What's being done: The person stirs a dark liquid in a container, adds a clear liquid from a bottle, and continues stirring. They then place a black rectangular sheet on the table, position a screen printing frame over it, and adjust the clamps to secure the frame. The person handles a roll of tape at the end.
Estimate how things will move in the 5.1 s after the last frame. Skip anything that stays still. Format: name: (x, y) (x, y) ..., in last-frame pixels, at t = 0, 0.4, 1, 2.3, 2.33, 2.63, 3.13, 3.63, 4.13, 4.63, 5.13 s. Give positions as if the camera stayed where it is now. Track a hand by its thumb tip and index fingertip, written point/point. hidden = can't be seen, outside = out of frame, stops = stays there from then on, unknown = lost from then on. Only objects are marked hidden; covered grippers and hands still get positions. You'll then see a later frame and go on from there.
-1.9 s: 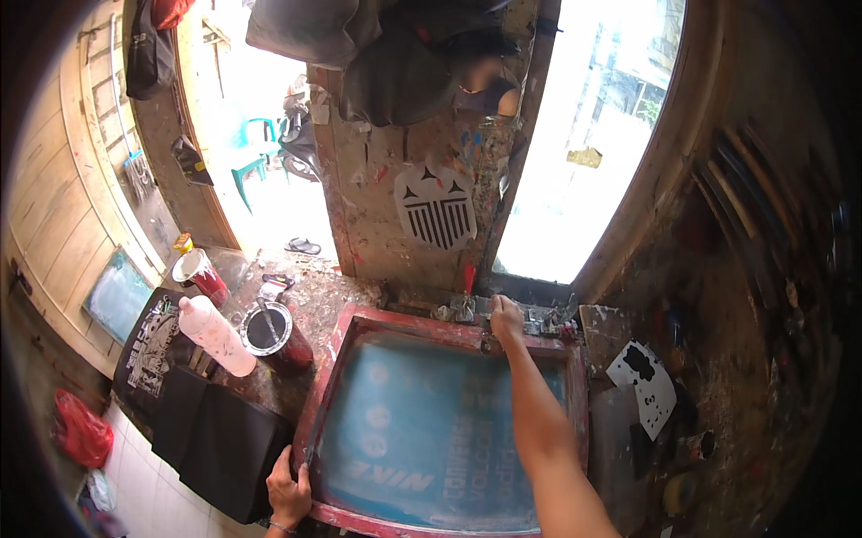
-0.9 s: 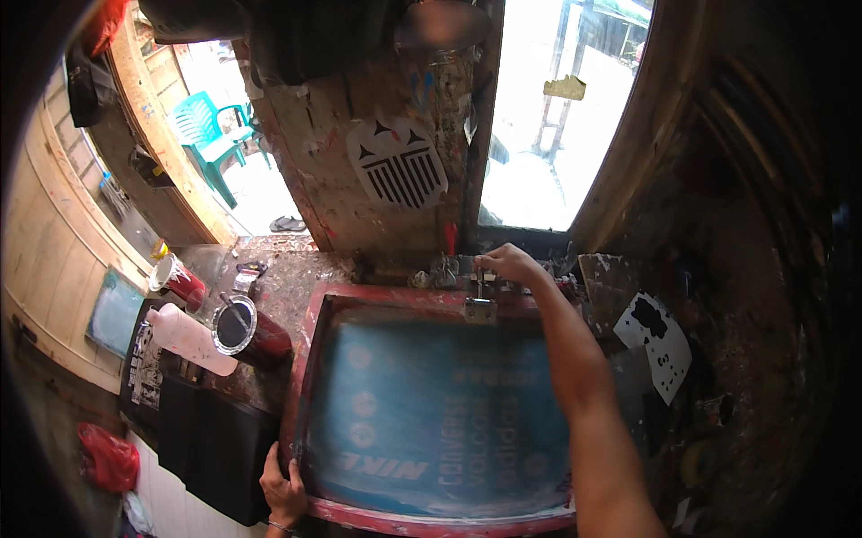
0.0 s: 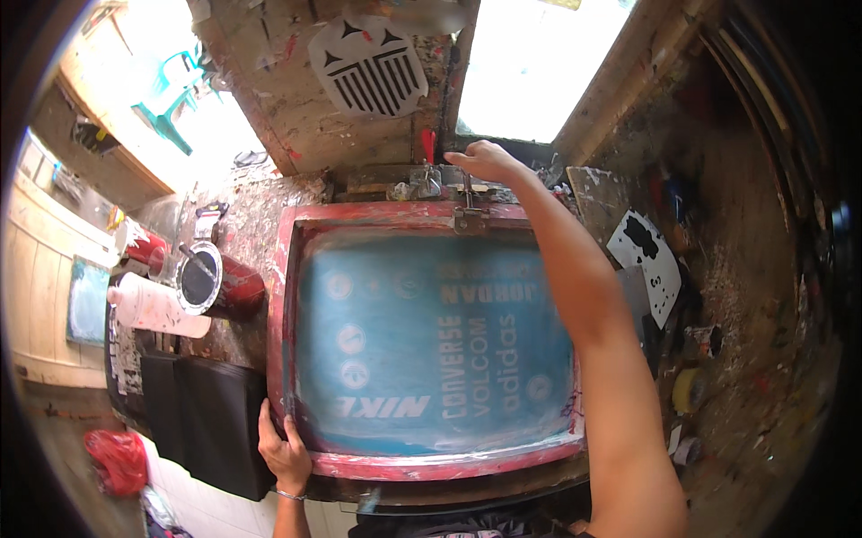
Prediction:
left hand: (285, 421)/(266, 401) (286, 421)/(266, 401) (287, 416)/(267, 396) (286, 416)/(265, 396) (286, 416)/(265, 396) (295, 421)/(267, 394) (298, 423)/(265, 397) (296, 424)/(264, 398) (290, 422)/(263, 397) (293, 413)/(263, 388) (294, 408)/(263, 383)
right hand: (443, 163)/(464, 172) (449, 178)/(461, 167) (453, 183)/(473, 182) (444, 168)/(467, 179) (445, 168)/(468, 178) (450, 168)/(471, 169) (457, 170)/(461, 165) (448, 164)/(471, 169) (472, 272)/(485, 238) (441, 376)/(463, 326) (441, 367)/(461, 322)

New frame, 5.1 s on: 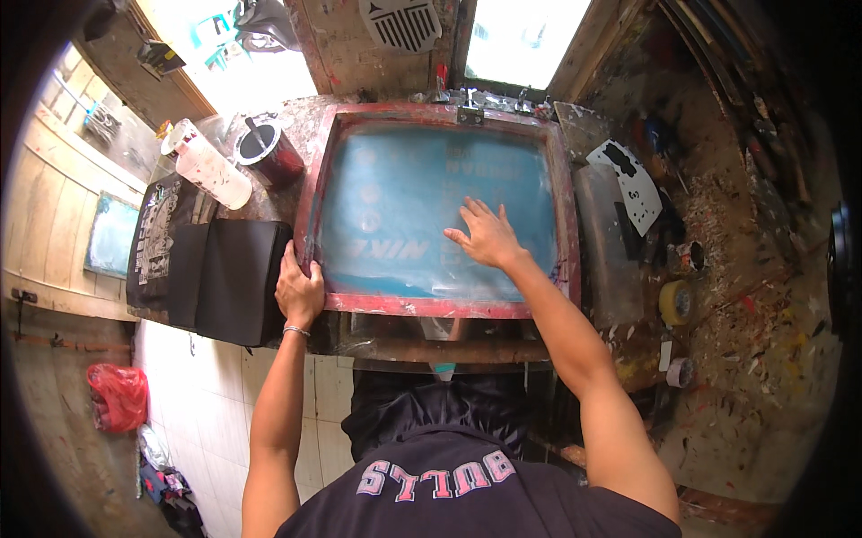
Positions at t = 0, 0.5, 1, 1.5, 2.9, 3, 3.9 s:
right hand: (446, 234)/(465, 206) (456, 236)/(473, 207) (483, 261)/(495, 233) (497, 317)/(501, 290) (466, 100)/(470, 97) stops

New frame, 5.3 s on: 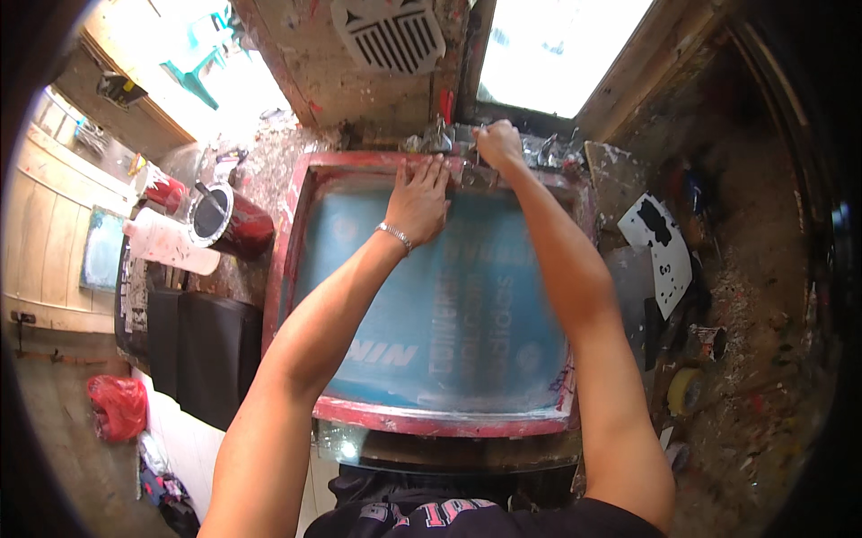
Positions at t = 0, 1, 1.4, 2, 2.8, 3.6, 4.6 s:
right hand: (473, 129)/(487, 138) (468, 128)/(468, 129) (475, 127)/(471, 125) (470, 131)/(471, 129) (485, 132)/(484, 136) (514, 118)/(527, 113) (564, 158)/(573, 150)

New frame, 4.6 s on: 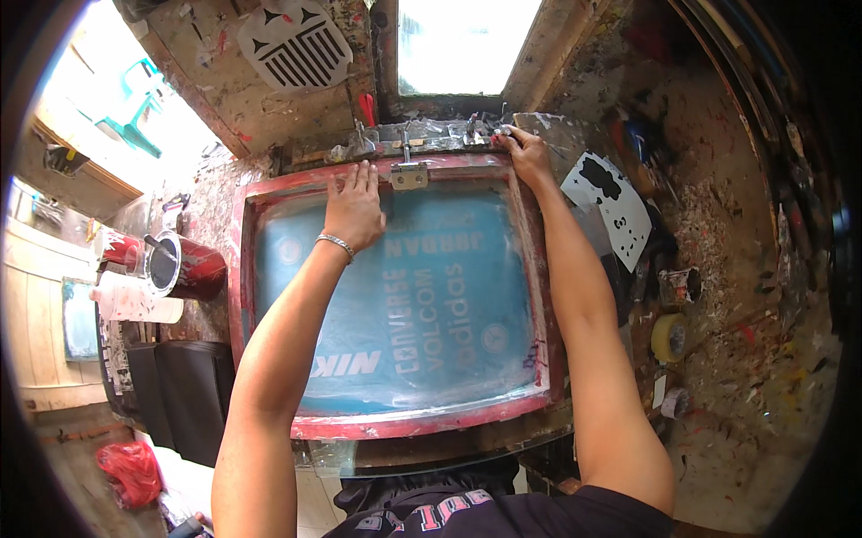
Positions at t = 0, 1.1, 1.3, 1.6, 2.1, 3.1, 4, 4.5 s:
red screen printing frame with blue mesh: (393, 293) (387, 294) (382, 296) (384, 297) (378, 303) (383, 282) (375, 283) (374, 290)
metal clamp screw with T-handle: (405, 148) (412, 145) (410, 148) (415, 143) (406, 142) (427, 139) (417, 138) (411, 141)
left hand: (380, 215)/(372, 165) (408, 206)/(378, 161) (407, 208)/(375, 163) (408, 207)/(377, 164) (382, 192)/(370, 166) (416, 195)/(398, 161) (405, 194)/(388, 160) (407, 197)/(389, 164)
right hand: (499, 136)/(508, 126) (403, 130)/(412, 121) (390, 132)/(398, 129) (400, 124)/(414, 124) (399, 120)/(393, 125) (431, 121)/(427, 126) (401, 123)/(421, 122) (411, 120)/(414, 116)

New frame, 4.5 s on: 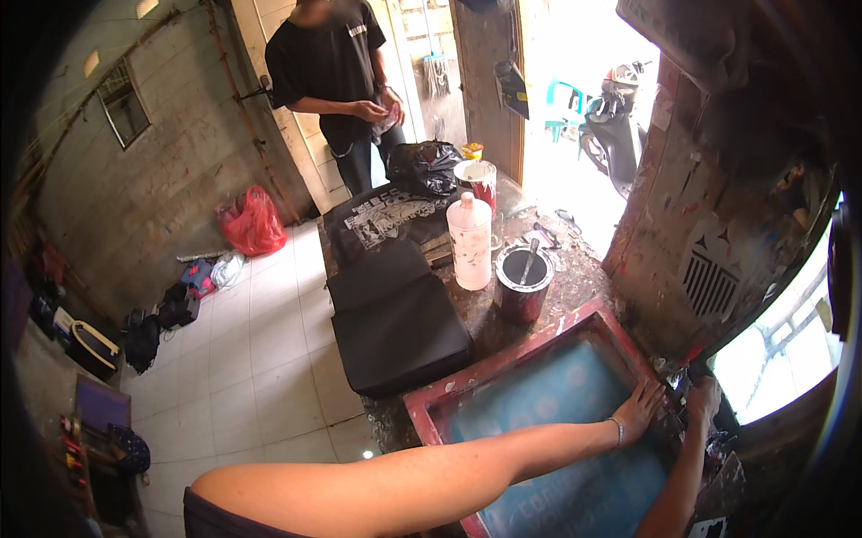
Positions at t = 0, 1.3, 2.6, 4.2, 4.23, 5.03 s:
red screen printing frame with blue mesh: (555, 444) (560, 448) (566, 448) (558, 459) stops
right hand: (696, 386)/(699, 384) (700, 390)/(689, 393) (707, 386)/(690, 395) (693, 395)/(703, 404) (691, 391)/(700, 400) (688, 385)/(689, 386)

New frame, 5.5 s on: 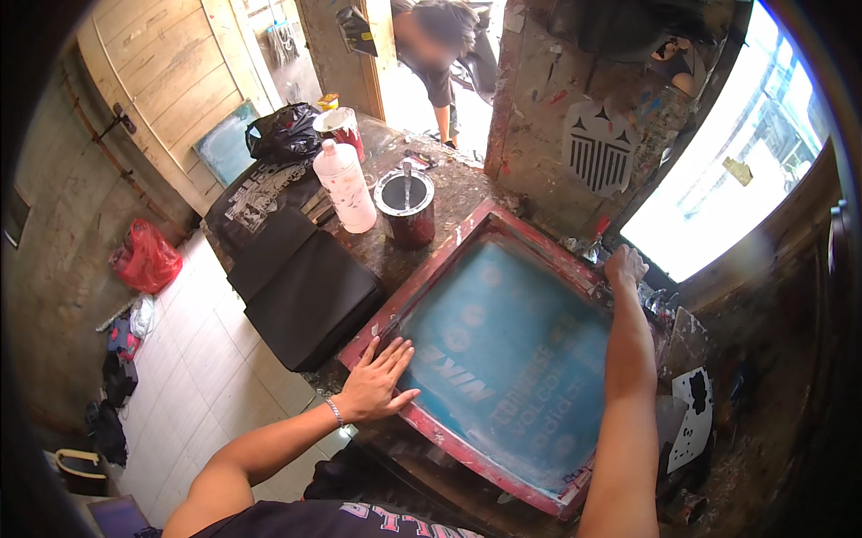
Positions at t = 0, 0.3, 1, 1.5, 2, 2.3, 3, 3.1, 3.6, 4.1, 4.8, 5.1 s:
red screen printing frame with blue mesh: (501, 363) (500, 360) (504, 358) (512, 356) (511, 362) (510, 361) (509, 358) (507, 359) (496, 354) (520, 358) (515, 356) (512, 352)
metal clamp screw with T-handle: (609, 276) (612, 278) (616, 283) (614, 279) (614, 272) (626, 281) (624, 277) (619, 275) (616, 277) (613, 283) stops
left hand: (417, 394)/(411, 349) (437, 394)/(433, 349) (435, 391)/(429, 351) (433, 389)/(430, 349) (437, 386)/(432, 349) (444, 387)/(437, 351) (447, 387)/(439, 353) (448, 387)/(440, 354) (443, 388)/(434, 353) (423, 391)/(423, 356) (413, 394)/(417, 360) (415, 394)/(421, 358)
right hand: (617, 260)/(618, 259) (620, 259)/(621, 259) (623, 260)/(617, 270) (614, 261)/(625, 273) (615, 259)/(624, 259) (615, 265)/(627, 269) (616, 260)/(629, 272) (612, 257)/(631, 270) (603, 255)/(619, 255) (621, 262)/(617, 269) (616, 266)/(609, 278) (617, 269)/(613, 280)

